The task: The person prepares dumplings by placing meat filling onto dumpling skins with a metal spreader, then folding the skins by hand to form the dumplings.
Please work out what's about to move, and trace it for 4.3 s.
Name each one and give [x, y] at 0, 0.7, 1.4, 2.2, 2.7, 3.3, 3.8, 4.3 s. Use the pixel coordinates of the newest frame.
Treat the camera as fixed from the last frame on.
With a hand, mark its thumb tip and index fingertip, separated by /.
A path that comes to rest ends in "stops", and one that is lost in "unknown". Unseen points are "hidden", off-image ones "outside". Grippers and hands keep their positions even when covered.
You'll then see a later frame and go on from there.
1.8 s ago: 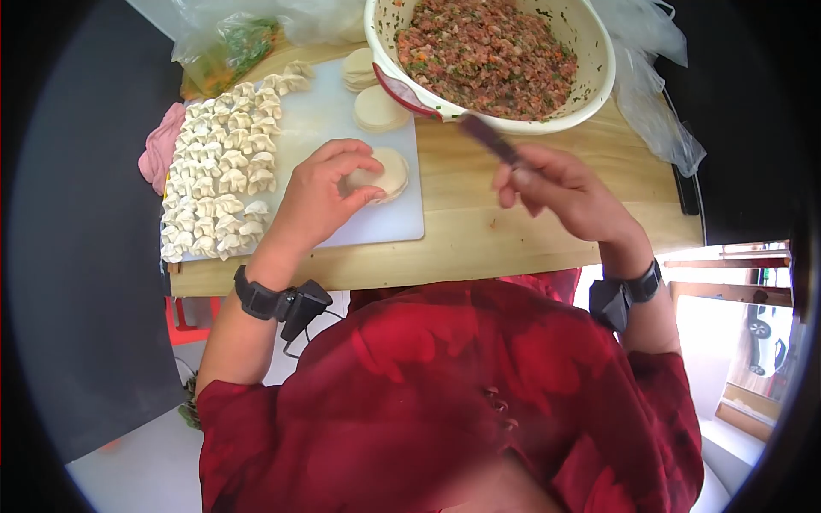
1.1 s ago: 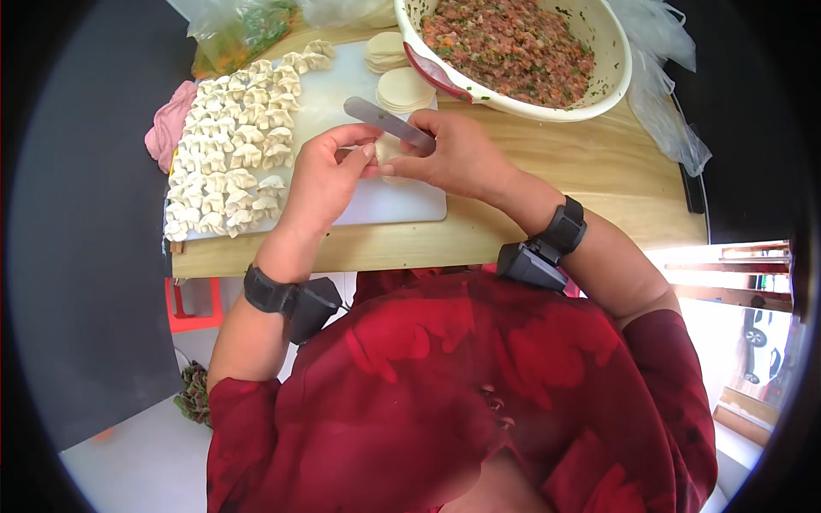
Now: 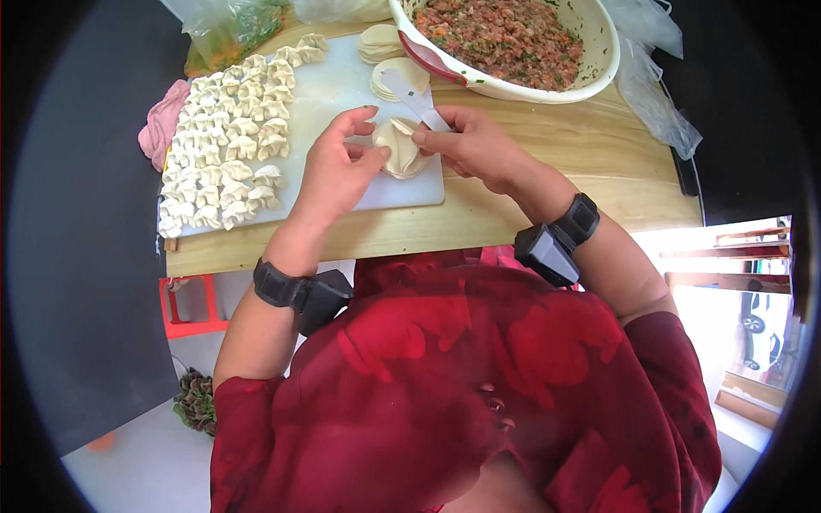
metal spreader: [417, 103] [413, 103] [423, 93] [424, 94] [430, 93] [455, 108] [391, 133] [382, 137]
round dumpling skin: hidden [364, 154] [405, 143] [409, 144] [399, 140] [347, 107] [340, 110] [340, 110]
round dumpling skin: hidden [397, 153] [411, 143] [416, 143] [421, 142] [425, 138] [414, 127] [414, 127]
left hand: [388, 151]/[378, 113] [364, 149]/[365, 121] [400, 138]/[404, 122] [403, 145]/[411, 124] [384, 129]/[395, 121] [328, 87]/[333, 80] [357, 157]/[341, 143] [361, 142]/[360, 139]
right hand: [416, 139]/[414, 137] [406, 137]/[408, 141] [409, 147]/[413, 137] [412, 138]/[418, 143] [424, 134]/[427, 133] [459, 136]/[464, 134] [407, 164]/[408, 147] [393, 182]/[399, 145]

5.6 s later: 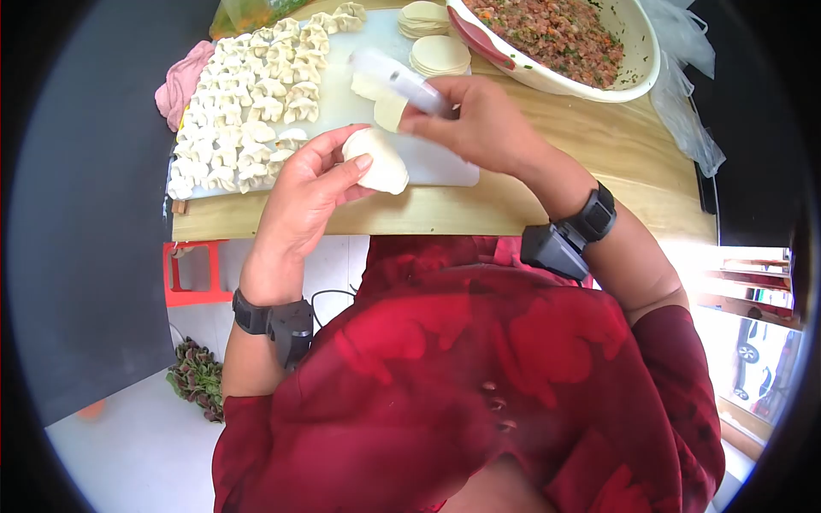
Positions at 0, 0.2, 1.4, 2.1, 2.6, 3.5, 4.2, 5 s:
metal spreader: [404, 85] [386, 121] [383, 123] [397, 113] [395, 115] [453, 94] [472, 78] [499, 93]
round dumpling skin: [393, 113] [405, 99] stops
round dumpling skin: [378, 160] [393, 157] [393, 161] [396, 154] [402, 153] [445, 127] [446, 140] [471, 123]
round dumpling skin: [375, 160] [387, 158] [388, 161] [391, 153] [396, 152] [436, 127] [428, 141] [402, 119]
left hand: [366, 157]/[369, 132] [376, 158]/[380, 128] [380, 162]/[383, 130] [384, 154]/[381, 125] [398, 147]/[392, 123] [412, 124]/[427, 123] [427, 128]/[437, 106] [385, 113]/[389, 111]
right hand: [410, 129]/[417, 123] [401, 159]/[405, 148] [399, 160]/[406, 154] [406, 156]/[409, 148] [398, 163]/[413, 143] [451, 143]/[454, 132] [465, 121]/[462, 131] [488, 128]/[479, 134]

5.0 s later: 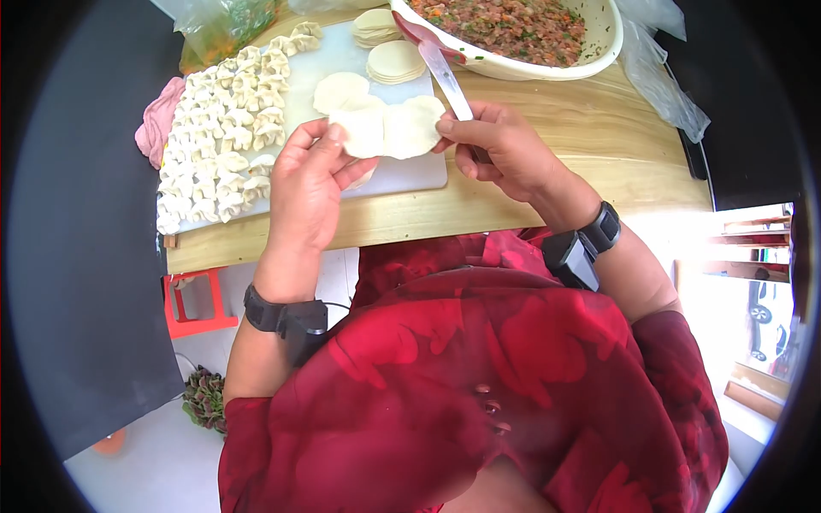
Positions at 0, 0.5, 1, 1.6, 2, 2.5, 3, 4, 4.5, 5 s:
metal spreader: [450, 90] [456, 122] [445, 113] [375, 106] [353, 105] [408, 57] [410, 84] [396, 94] [413, 106] [432, 70]
round dumpling skin: [414, 127] [435, 159] [424, 167] stops
round dumpling skin: [358, 132] [402, 171] [394, 192] stops
round dumpling skin: hidden hidden [354, 159] [346, 148] [308, 140] [329, 142] hidden hidden hidden [325, 169]
round dumpling skin: hidden hidden hidden hidden [345, 162] [397, 123] [388, 137] [388, 158] [396, 150] [390, 127]
round dumpling skin: hidden hidden hidden hidden hidden [388, 124] [379, 138] [378, 159] [373, 154] [310, 142]
round dumpling skin: hidden hidden hidden hidden hidden [397, 123] [386, 137] [384, 158] [378, 154] [317, 140]
round dumpling skin: hidden hidden hidden hidden hidden [397, 123] [386, 137] [383, 158] [377, 154] [316, 140]
left hand: [340, 129]/[345, 126] [376, 148]/[385, 138] [342, 160]/[342, 141] [329, 159]/[323, 152] [287, 135]/[290, 132] [297, 128]/[303, 118] [393, 155]/[370, 130] [371, 151]/[369, 150] [367, 149]/[365, 144] [289, 145]/[292, 137]
right hand: [443, 127]/[437, 134] [460, 152]/[466, 157] [447, 146]/[449, 150] [382, 144]/[386, 145] [363, 146]/[374, 138] [401, 109]/[395, 103] [395, 125]/[395, 123] [392, 151]/[390, 132] [398, 137]/[401, 132] [427, 114]/[429, 113]

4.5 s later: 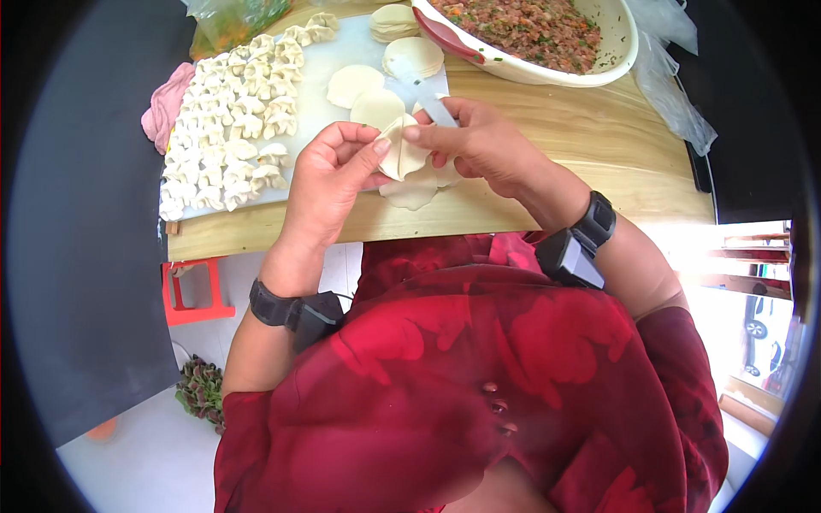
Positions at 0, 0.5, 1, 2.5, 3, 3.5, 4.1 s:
metal spreader: [431, 103] [453, 68] [390, 78] [420, 106] [460, 90] [452, 76] [438, 46]
round dumpling skin: [412, 146] [408, 122] [382, 152] hidden [386, 162] stops
round dumpling skin: [391, 149] [330, 131] [322, 172] [368, 144] [334, 77] [342, 47] [342, 47]
round dumpling skin: [394, 149] [333, 131] [322, 173] [402, 144] [464, 146] [451, 128] [415, 93]
round dumpling skin: [393, 149] [331, 131] [321, 173] [399, 144] [463, 146] [449, 129] [409, 94]
left hand: [383, 143]/[380, 139] [304, 135]/[306, 127] [290, 180]/[301, 158] [351, 133]/[360, 122] [313, 58]/[324, 50] [346, 47]/[348, 41] [417, 114]/[409, 87]
right hand: [415, 133]/[417, 128] [445, 112]/[447, 112] [404, 119]/[400, 121] [417, 124]/[412, 133] [465, 134]/[456, 134] [464, 127]/[449, 124] [422, 98]/[426, 100]

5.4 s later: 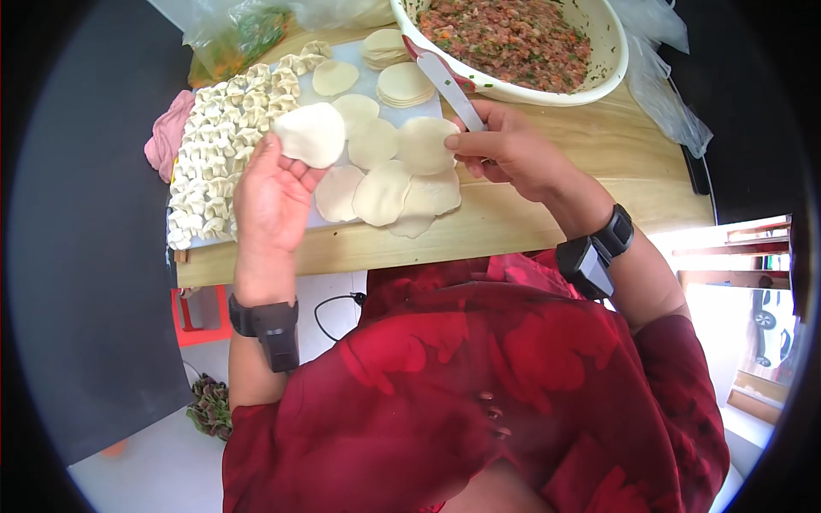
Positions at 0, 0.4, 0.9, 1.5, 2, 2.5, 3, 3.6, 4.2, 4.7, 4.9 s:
metal spreader: [452, 92] [417, 85] [513, 56] [542, 76] [558, 81] [555, 93] [558, 122] [576, 80] [544, 94] [579, 45] [560, 43]
round dumpling skin: [426, 145] [392, 138] [441, 105] [441, 105] [441, 105] [441, 105] [441, 105] [441, 105] [441, 105] hidden hidden
round dumpling skin: [310, 135] [320, 158] [417, 155] [507, 137] [516, 131] [514, 131] [529, 141] [508, 94] [495, 116] [496, 48] [500, 60]
left hand: [273, 134]/[293, 123] [296, 148]/[302, 135] [397, 128]/[417, 124] [485, 109]/[507, 115] [487, 100]/[514, 108] [482, 104]/[509, 109] [498, 111]/[521, 118] [480, 59]/[501, 66] [470, 81]/[495, 84] [469, 12]/[496, 20] [467, 25]/[490, 29]
right hand: [447, 144]/[451, 136] [420, 127]/[421, 123] [555, 63]/[548, 62] [574, 70]/[566, 65] [578, 78]/[571, 75] [600, 112]/[591, 102] [594, 145]/[583, 126] [605, 91]/[597, 79] [578, 99]/[567, 91] [607, 60]/[597, 52] [597, 63]/[587, 55]

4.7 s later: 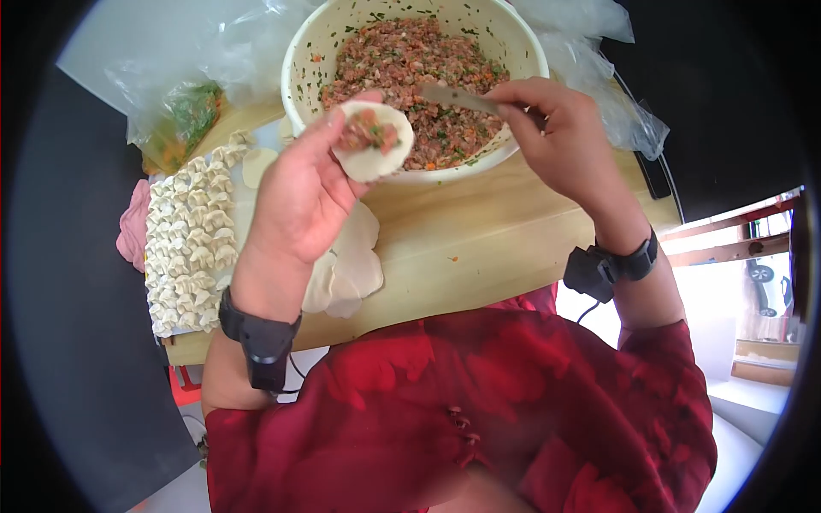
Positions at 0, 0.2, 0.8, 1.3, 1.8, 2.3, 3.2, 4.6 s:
metal spreader: [472, 101] [441, 113] [407, 180] [415, 145] [439, 113] [413, 126] [403, 123] [425, 132]
round dumpling skin: [258, 165] [258, 165] [258, 165] [258, 165] [258, 165] [258, 165] [258, 165] [258, 130]
round dumpling skin: [372, 141] [380, 152] [396, 179] [404, 172] [395, 172] [396, 172] [357, 170] hidden
left hand: [332, 115]/[373, 102] [336, 127]/[368, 115] [360, 150]/[402, 143] [403, 174]/[428, 160] [375, 154]/[407, 148] [386, 178]/[388, 155] [341, 162]/[335, 157] [240, 128]/[239, 124]
right hand: [507, 110]/[496, 102] [488, 126]/[476, 118] [443, 198]/[433, 180] [429, 177]/[434, 170] [425, 165]/[432, 163] [411, 168]/[420, 164] [395, 163]/[385, 153] [442, 160]/[431, 164]

